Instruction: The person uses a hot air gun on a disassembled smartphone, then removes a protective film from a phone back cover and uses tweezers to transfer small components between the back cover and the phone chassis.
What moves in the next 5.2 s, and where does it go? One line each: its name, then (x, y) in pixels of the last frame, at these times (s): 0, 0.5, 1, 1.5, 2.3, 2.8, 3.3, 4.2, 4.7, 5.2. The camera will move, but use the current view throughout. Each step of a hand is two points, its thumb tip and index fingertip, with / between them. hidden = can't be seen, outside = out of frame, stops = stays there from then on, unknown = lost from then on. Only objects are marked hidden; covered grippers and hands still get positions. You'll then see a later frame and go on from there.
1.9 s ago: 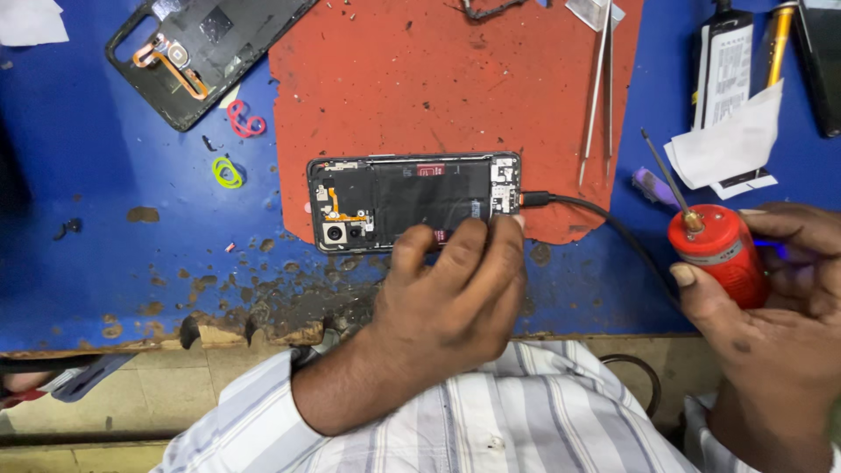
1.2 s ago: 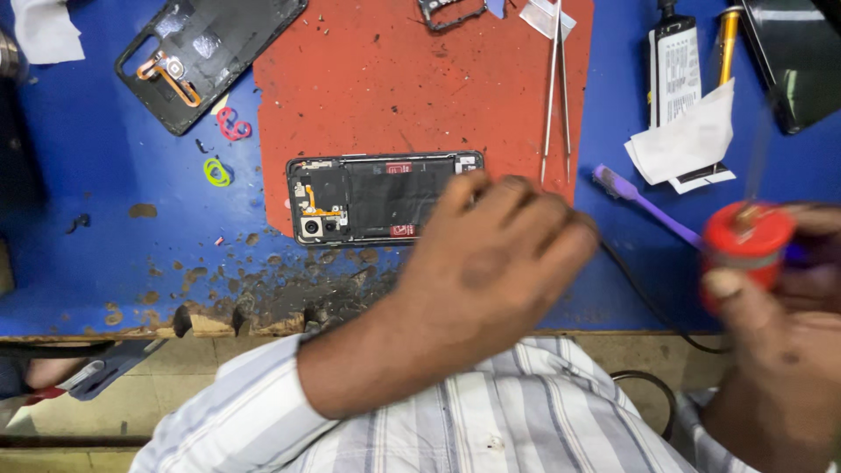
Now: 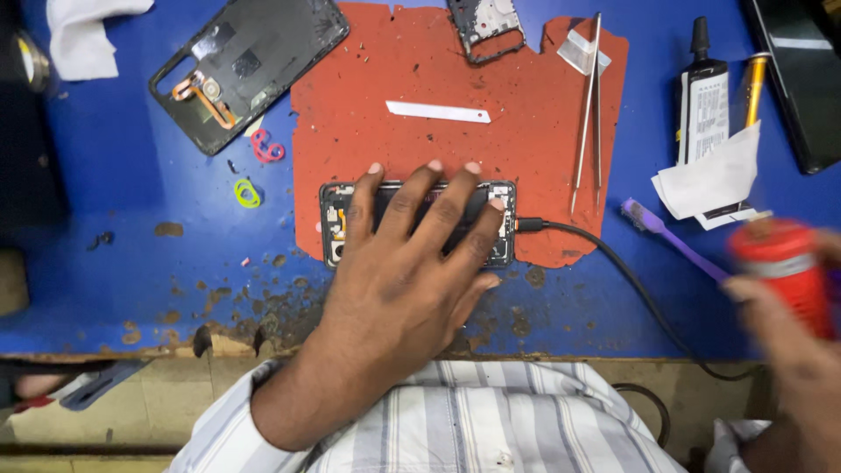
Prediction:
red rotary tool with metal tip: (783, 269) (495, 275) (402, 307) (372, 328) (341, 303) (339, 239) (441, 91) (429, 137) (400, 318) (417, 402)
disassembled smartphone: (418, 225) (292, 179) (200, 179) (171, 192) (151, 188) (90, 177) (64, 168) (121, 153) (145, 192) (178, 245)
left hand: (485, 283)/(491, 212) (361, 227)/(345, 137) (264, 238)/(243, 135) (243, 256)/(219, 148) (223, 253)/(197, 143) (177, 250)/(147, 132) (164, 239)/(127, 112) (203, 219)/(178, 102) (215, 256)/(190, 148) (246, 302)/(222, 200)
right hand: (723, 287)/(759, 259) (468, 285)/(517, 251) (380, 319)/(422, 287) (350, 335)/(392, 308) (334, 313)/(353, 256) (351, 280)/(332, 187) (470, 135)/(416, 51) (440, 184)/(418, 104) (413, 341)/(399, 271) (408, 408)/(433, 361)

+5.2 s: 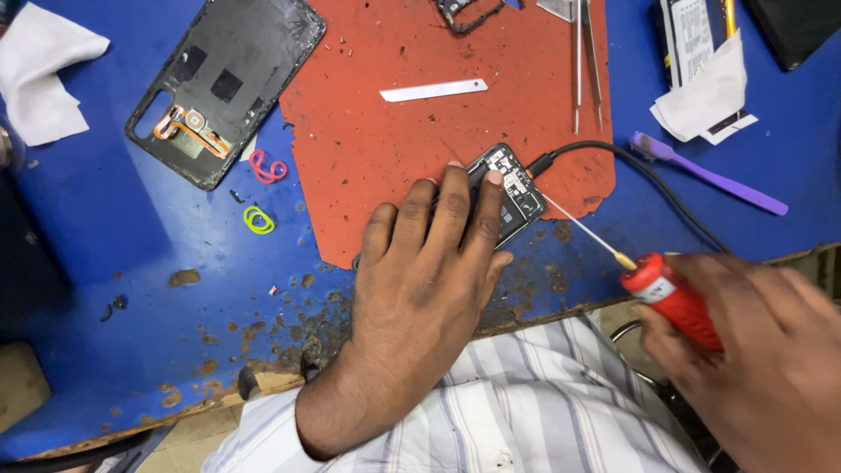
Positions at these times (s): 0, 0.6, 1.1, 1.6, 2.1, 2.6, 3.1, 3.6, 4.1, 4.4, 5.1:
red rotary tool with metal tip: (668, 297) (636, 278) (636, 276) (622, 260) (620, 258) (619, 257) (619, 252) outside outside stops
disassembled smartphone: (453, 223) (480, 213) (477, 212) (479, 207) (475, 198) (475, 199) (476, 212) (497, 204) (528, 173) (524, 197) (500, 180)
purple toothbrush: (710, 175) (710, 175) (710, 175) (710, 175) (710, 175) (710, 175) (710, 175) (710, 175) (784, 154) (624, 171) (624, 76)
left hand: (500, 260)/(488, 177) (522, 252)/(509, 173) (522, 253)/(506, 173) (522, 247)/(508, 168) (517, 244)/(504, 162) (519, 245)/(506, 163) (515, 252)/(508, 171) (505, 251)/(541, 174) (529, 220)/(521, 139) (523, 236)/(519, 175) (505, 227)/(505, 165)
right hand: (649, 309)/(683, 259) (606, 289)/(652, 254) (605, 286)/(653, 251) (595, 274)/(642, 229) (590, 274)/(636, 231) (588, 269)/(636, 229) (599, 270)/(640, 225) (817, 103)/outside (778, 147)/(785, 126) (699, 179)/(658, 179) (681, 69)/(639, 56)

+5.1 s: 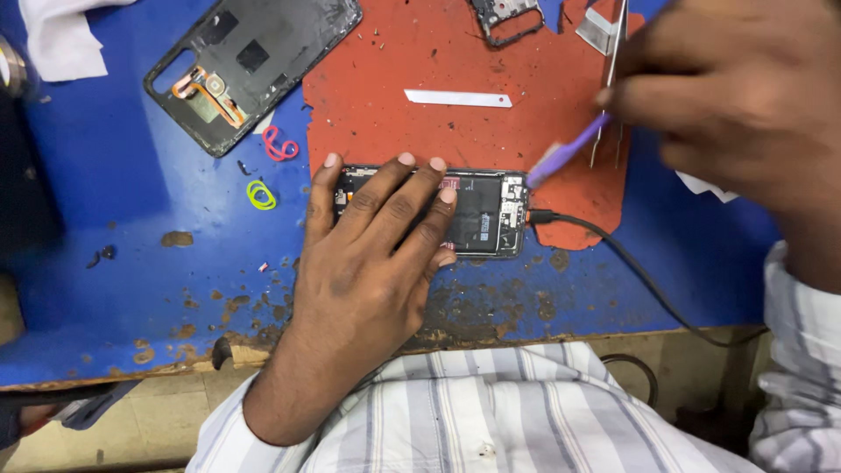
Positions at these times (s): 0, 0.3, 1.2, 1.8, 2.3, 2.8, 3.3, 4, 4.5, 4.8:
disassembled smartphone: (431, 212) (429, 206) (415, 238) (463, 320) (510, 287) (541, 116) (498, 83) (505, 83) (499, 84) (507, 81)
purple toothbrush: (607, 121) (611, 103) (650, 116) (739, 132) stops
left hand: (443, 254)/(451, 194) (441, 248)/(448, 187) (503, 362)/(518, 321) (400, 404)/(387, 341) outside/(370, 286) (556, 67)/(550, 28) (500, 20)/(491, 2) (505, 22)/outside (507, 33)/(498, 8) (493, 20)/(495, 15)
right hand: (638, 131)/(600, 111) (607, 118)/(576, 104) (672, 137)/(684, 115) (489, 355)/(466, 282) (571, 291)/(579, 242) (602, 189)/(641, 70) (559, 143)/(580, 19) (566, 144)/(599, 24) (560, 147)/(571, 40) (565, 143)/(577, 41)

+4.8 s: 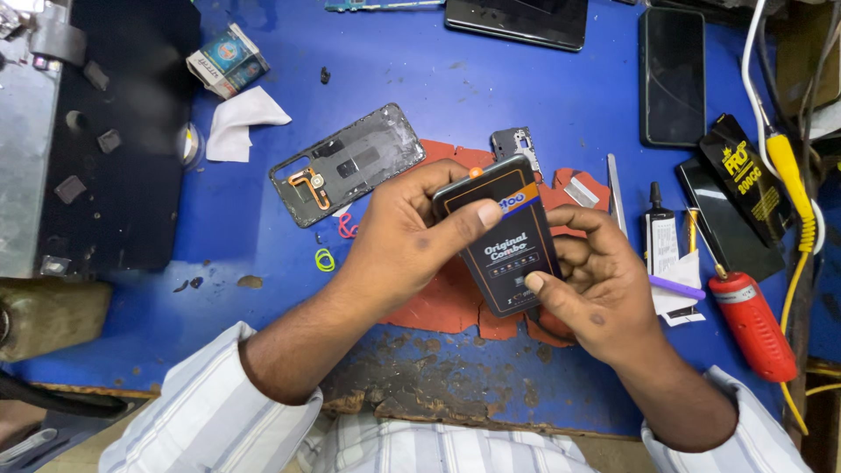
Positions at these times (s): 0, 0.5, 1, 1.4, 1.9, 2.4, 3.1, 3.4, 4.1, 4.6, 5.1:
disassembled smartphone: (499, 235) (504, 229) (502, 221) (503, 230) (513, 240) (564, 212) (507, 225) (509, 235) (467, 333) (467, 324) (517, 216)
purple toothbrush: (662, 284) (662, 284) (662, 284) (662, 284) (662, 284) (662, 284) (662, 284) (662, 284) (662, 284) (662, 284) (581, 412)
left hand: (494, 211)/(495, 205) (485, 207)/(494, 189) (478, 200)/(485, 174) (479, 220)/(486, 184) (495, 286)/(504, 234) (503, 259)/(510, 213) (512, 246)/(525, 178) (520, 264)/(524, 195) (224, 239)/(209, 191) outside (254, 458)/(218, 429)
right hand: (535, 280)/(545, 219) (536, 271)/(548, 212) (531, 273)/(526, 230) (535, 286)/(528, 256) (547, 303)/(542, 264) (585, 267)/(603, 241) (512, 303)/(536, 239) (515, 310)/(542, 250) (504, 390)/(488, 332) (507, 385)/(490, 323) (633, 339)/(616, 342)

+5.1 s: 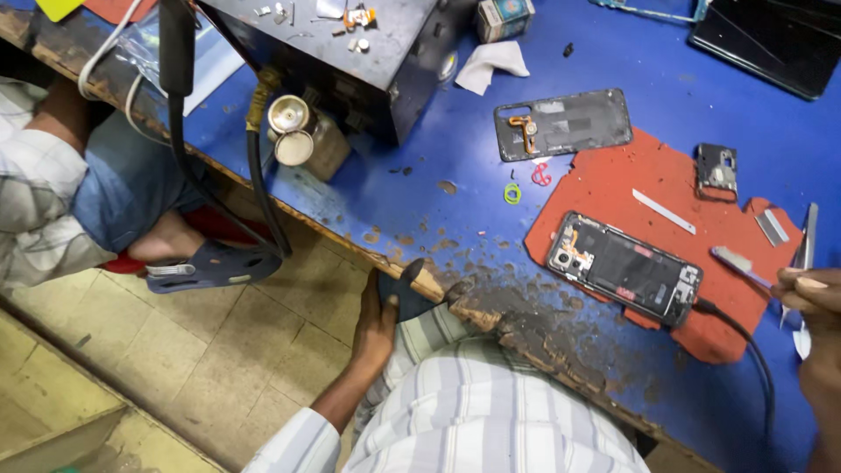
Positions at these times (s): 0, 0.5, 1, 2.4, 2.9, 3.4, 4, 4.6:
purple toothbrush: (775, 288) (808, 292) stops
mint green back cover with blue inner film: hidden hidden hidden hidden hidden outside (628, 253) (610, 255)
left hand: (400, 284)/(379, 253) (494, 317)/(481, 250) (416, 258)/(431, 247) unknown
right hand: (814, 292)/(793, 289) (600, 408)/(585, 384) (547, 364)/(538, 338) unknown

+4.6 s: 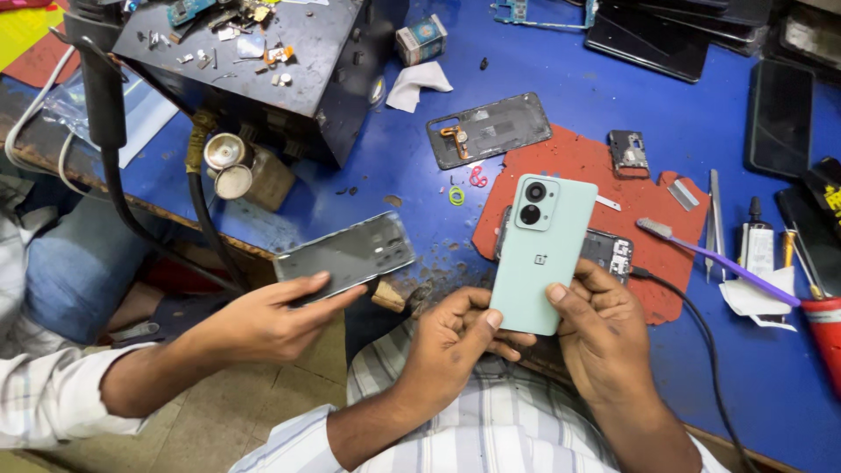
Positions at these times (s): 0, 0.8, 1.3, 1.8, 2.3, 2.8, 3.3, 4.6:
mint green back cover with blue inner film: (541, 255) (594, 263) (586, 268) (569, 271) (509, 293) (502, 311) (505, 329) (525, 345)
left hand: (495, 313)/(511, 308) (466, 325)/(472, 308) (483, 310)/(495, 295) (545, 327)/(527, 241) (514, 292)/(538, 261) (509, 299)/(530, 307) (513, 315)/(524, 336) (531, 352)/(528, 362)
right hand: (557, 289)/(551, 262) (600, 298)/(607, 271) (599, 302)/(605, 269) (566, 312)/(589, 282) (531, 345)/(535, 326) (537, 346)/(545, 337) (569, 318)/(582, 292) (543, 299)/(558, 298)

